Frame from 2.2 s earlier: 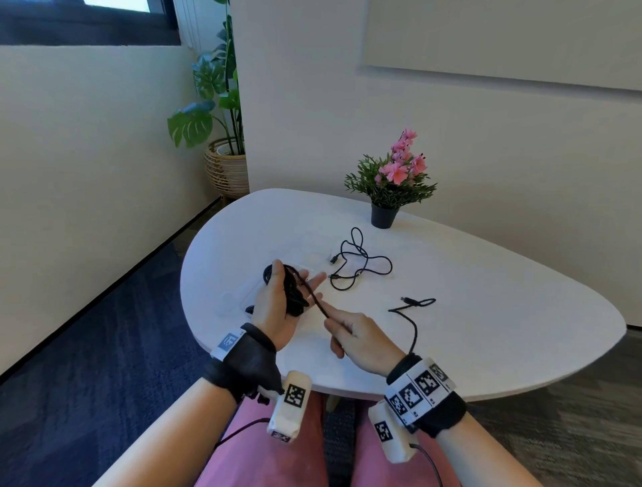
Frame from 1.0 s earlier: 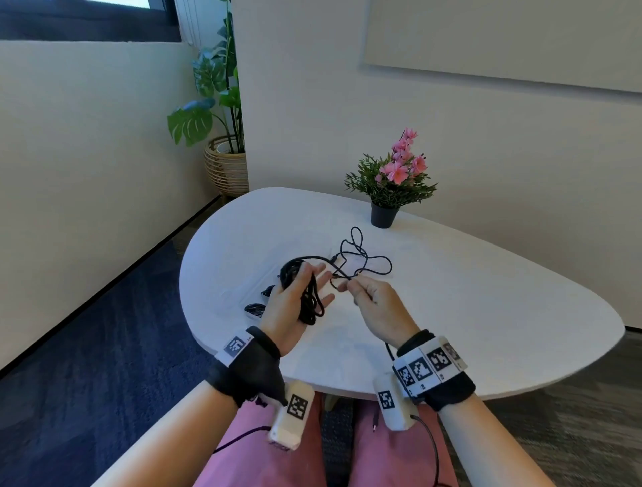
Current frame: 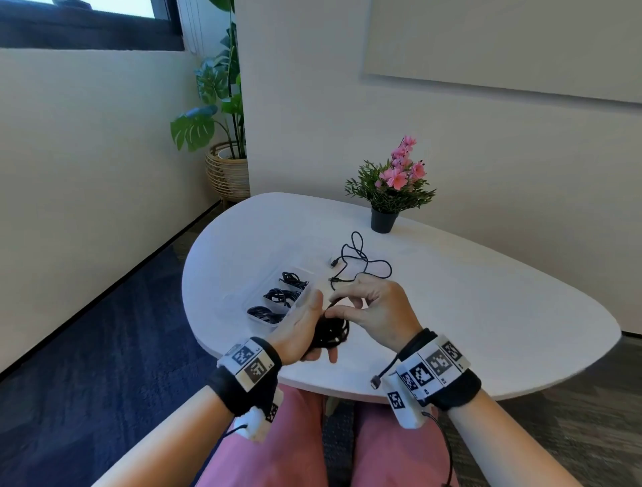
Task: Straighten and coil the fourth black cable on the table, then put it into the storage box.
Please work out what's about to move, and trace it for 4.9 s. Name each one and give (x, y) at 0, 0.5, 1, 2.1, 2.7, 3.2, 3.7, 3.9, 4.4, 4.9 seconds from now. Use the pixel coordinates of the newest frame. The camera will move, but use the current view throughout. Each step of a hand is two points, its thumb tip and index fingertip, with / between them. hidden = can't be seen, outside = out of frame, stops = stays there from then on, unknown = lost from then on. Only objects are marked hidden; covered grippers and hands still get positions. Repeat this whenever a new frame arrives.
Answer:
thick black cable: (330, 330) (300, 292) (289, 305) (293, 289) (288, 288) (300, 282) (311, 284) (317, 276) (309, 285) (334, 311)
left hand: (317, 283)/(344, 317) (315, 264)/(319, 284) (306, 275)/(303, 301) (290, 255)/(299, 269) (260, 257)/(303, 269) (268, 254)/(313, 266) (292, 253)/(325, 258) (306, 258)/(319, 255) (295, 262)/(327, 269) (327, 295)/(348, 299)
right hand: (326, 307)/(328, 295) (349, 308)/(342, 300) (335, 328)/(325, 323) (323, 341)/(301, 331) (309, 353)/(296, 328) (319, 298)/(312, 311) (315, 297)/(313, 311) (312, 291)/(303, 297) (305, 303)/(303, 300) (348, 278)/(337, 278)

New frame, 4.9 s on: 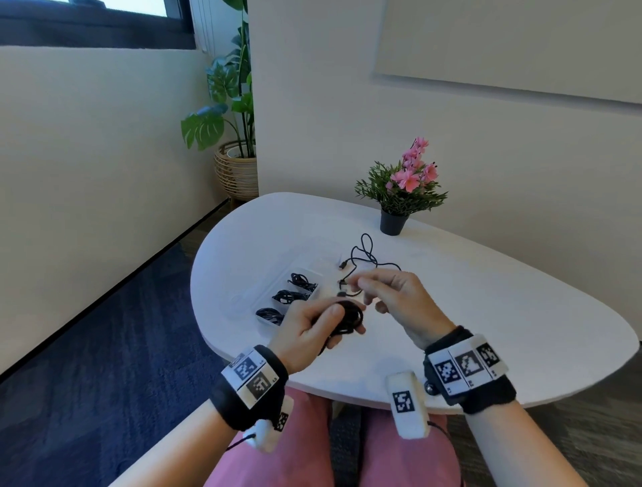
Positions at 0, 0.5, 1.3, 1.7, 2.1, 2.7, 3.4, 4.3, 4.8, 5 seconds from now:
thick black cable: (346, 316) (364, 342) (322, 291) (318, 294) (319, 289) (340, 308) (330, 303) (329, 297) (324, 293) (320, 297)
left hand: (340, 300)/(361, 304) (363, 321)/(375, 300) (307, 268)/(341, 285) (306, 264)/(317, 272) (308, 265)/(318, 261) (331, 279)/(336, 269) (324, 274)/(329, 262) (326, 275)/(338, 276) (319, 272)/(315, 258) (321, 281)/(308, 259)
right hand: (361, 283)/(349, 283) (362, 293)/(357, 285) (326, 325)/(324, 309) (322, 327)/(320, 322) (335, 320)/(332, 317) (349, 286)/(349, 284) (323, 311)/(335, 287) (334, 296)/(340, 283) (319, 310)/(316, 283) (321, 313)/(314, 289)

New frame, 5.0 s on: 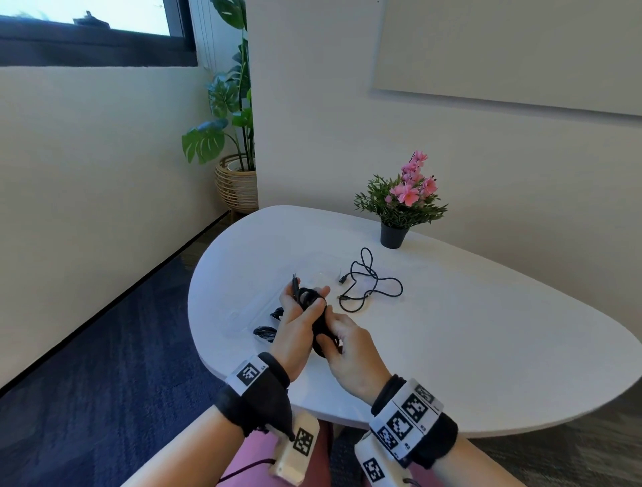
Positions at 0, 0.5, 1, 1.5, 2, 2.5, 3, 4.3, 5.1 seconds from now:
thick black cable: (318, 316) (323, 298) (313, 261) (307, 268) (308, 271) (310, 275) stops
left hand: (319, 300)/(305, 277) (308, 277)/(319, 277) (322, 275)/(316, 264) (311, 274)/(312, 258) (311, 278)/(316, 269) (305, 287)/(314, 271) (312, 278)/(318, 279) (308, 275)/(310, 269) (296, 277)/(310, 280)
right hand: (319, 333)/(312, 308) (337, 307)/(321, 298) (331, 275)/(321, 258) (321, 274)/(310, 269) (317, 278)/(311, 278) (322, 273)/(318, 275) (327, 279)/(327, 281) (315, 281)/(321, 279) (327, 292)/(320, 301)

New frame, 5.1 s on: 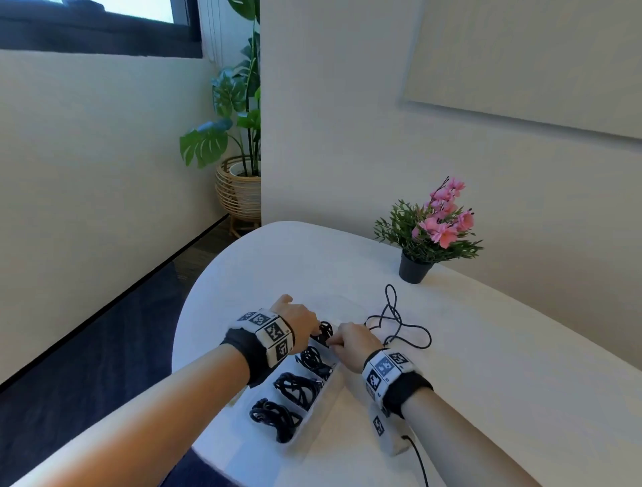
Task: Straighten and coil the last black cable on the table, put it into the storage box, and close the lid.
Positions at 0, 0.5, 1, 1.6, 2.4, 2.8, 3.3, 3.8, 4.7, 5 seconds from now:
thick black cable: (323, 333) (330, 354) stops
thin black cable: (397, 320) (386, 325) (404, 419) (420, 448) (427, 439) (425, 417) (439, 393) (503, 433) (533, 399) (432, 401)
left hand: (304, 328)/(320, 328) (310, 333)/(324, 337) (354, 402)/(361, 382) (406, 404)/(406, 393) (374, 373)/(393, 392) (377, 395)/(363, 393) (373, 386)/(357, 379) (352, 346)/(360, 357) (343, 345)/(354, 371) (365, 327)/(395, 344)
right hand: (341, 348)/(331, 357) (371, 358)/(370, 331) (385, 408)/(399, 419) (433, 403)/(417, 411) (468, 386)/(459, 390) (480, 402)/(507, 435) (546, 366)/(554, 382) (537, 427)/(553, 384) (557, 348)/(539, 360) (431, 401)/(420, 418)

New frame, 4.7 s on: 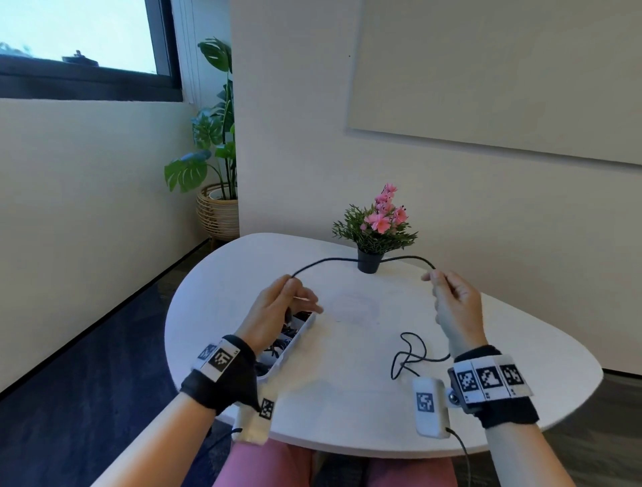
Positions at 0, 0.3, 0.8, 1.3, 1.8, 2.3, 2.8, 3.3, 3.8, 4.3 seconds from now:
thin black cable: (417, 301) (355, 312) (339, 346) (345, 341) (330, 300) (332, 352) (341, 309) (301, 300) (309, 341) (311, 321)
left hand: (295, 282)/(303, 297) (306, 264)/(325, 270) (248, 251)/(261, 257) (360, 350)/(345, 354) (276, 267)/(307, 282) (300, 274)/(309, 303) (345, 314)/(342, 336) (280, 273)/(315, 279) (312, 298)/(303, 327) (311, 317)/(307, 338)
right hand: (434, 272)/(422, 279) (360, 320)/(353, 333) (345, 354)/(341, 366) (364, 308)/(361, 308) (355, 316)/(345, 321) (334, 333)/(333, 343) (346, 296)/(351, 306) (318, 345)/(308, 352) (319, 334)/(306, 331) (336, 336)/(342, 301)

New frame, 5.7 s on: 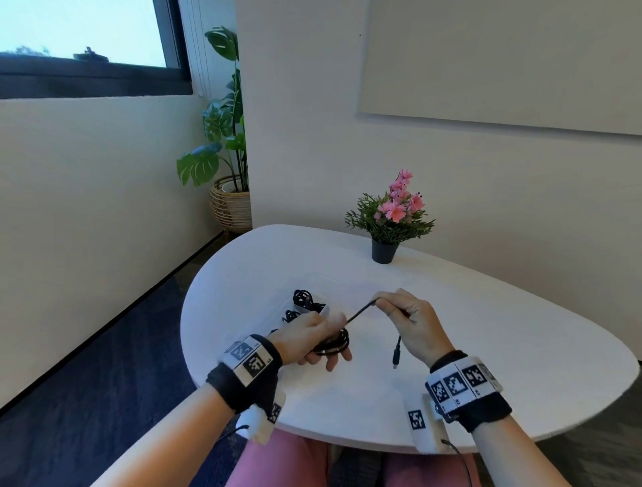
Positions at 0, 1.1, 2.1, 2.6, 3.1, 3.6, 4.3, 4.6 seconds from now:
thin black cable: (334, 338) (311, 313) (348, 351) (362, 342) (361, 340) (359, 342) (358, 352) (358, 345)
left hand: (353, 315)/(347, 359) (301, 279)/(327, 310) (348, 305)/(335, 289) (371, 343)/(365, 326) (360, 330)/(355, 306) (363, 347)/(373, 335) (358, 330)/(354, 323) (346, 341)/(355, 327)
right hand: (378, 302)/(369, 302) (320, 360)/(318, 362) (366, 338)/(346, 338) (369, 336)/(364, 328) (376, 335)/(365, 328) (370, 335)/(362, 337) (360, 333)/(355, 325) (365, 332)/(361, 326)

